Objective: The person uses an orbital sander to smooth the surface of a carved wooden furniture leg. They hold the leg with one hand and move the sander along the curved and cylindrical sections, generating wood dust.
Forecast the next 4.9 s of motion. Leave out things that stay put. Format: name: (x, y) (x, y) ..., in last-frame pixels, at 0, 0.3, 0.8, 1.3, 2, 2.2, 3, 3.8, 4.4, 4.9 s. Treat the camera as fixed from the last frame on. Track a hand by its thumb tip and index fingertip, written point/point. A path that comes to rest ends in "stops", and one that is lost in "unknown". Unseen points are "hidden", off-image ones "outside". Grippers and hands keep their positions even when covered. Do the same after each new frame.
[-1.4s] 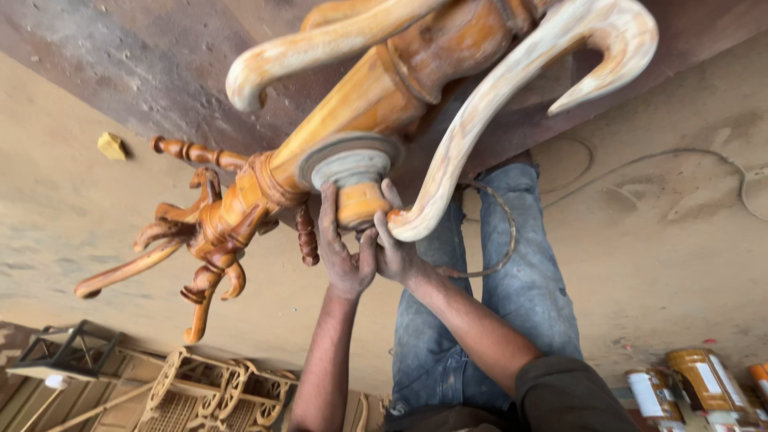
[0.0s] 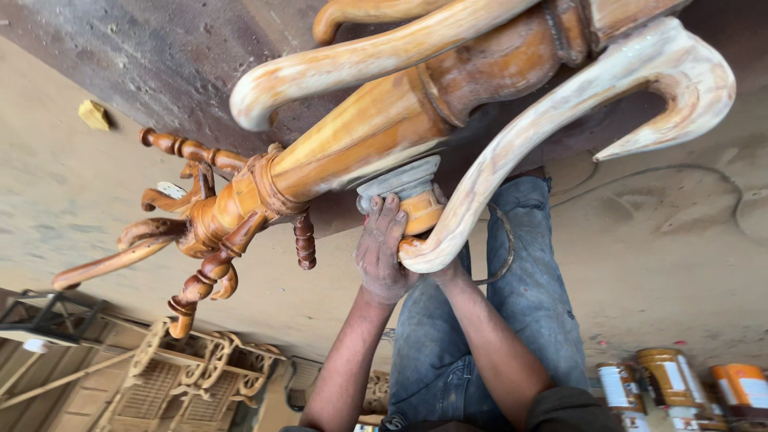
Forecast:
orange and gray orbital sander: (406, 193) (415, 187) (419, 184) (412, 196) (383, 210) (385, 210) (354, 210) (359, 208) (314, 253) (344, 231)
left hand: (424, 233)/(401, 209) (433, 230)/(405, 208) (451, 227)/(455, 198) (430, 241)/(427, 217) (402, 255)/(371, 229) (406, 259)/(366, 232) (380, 250)/(366, 213) (403, 255)/(420, 242) (378, 285)/(392, 288) (400, 263)/(403, 270)
right hand: (423, 216)/(443, 181) (407, 218)/(419, 193) (405, 217)/(408, 202) (405, 223)/(402, 207) (388, 239)/(388, 220) (378, 248)/(380, 227) (350, 287)/(351, 254) (363, 236)/(334, 233) (353, 234)/(317, 236) (363, 241)/(326, 239)

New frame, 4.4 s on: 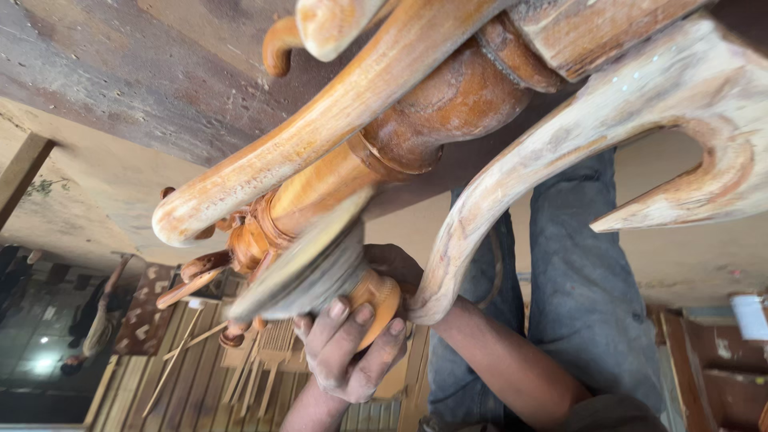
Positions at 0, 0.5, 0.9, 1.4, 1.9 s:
orange and gray orbital sander: (332, 278) (358, 252) (348, 251) (336, 250) (405, 203)
left hand: (392, 314)/(400, 325) (408, 295)/(407, 310) (391, 295)/(389, 316) (376, 291)/(367, 309) (422, 278)/(436, 262)
right hand: (378, 241)/(345, 246) (389, 245)/(353, 248) (373, 269)/(350, 255) (368, 269)/(352, 254) (397, 234)/(370, 234)

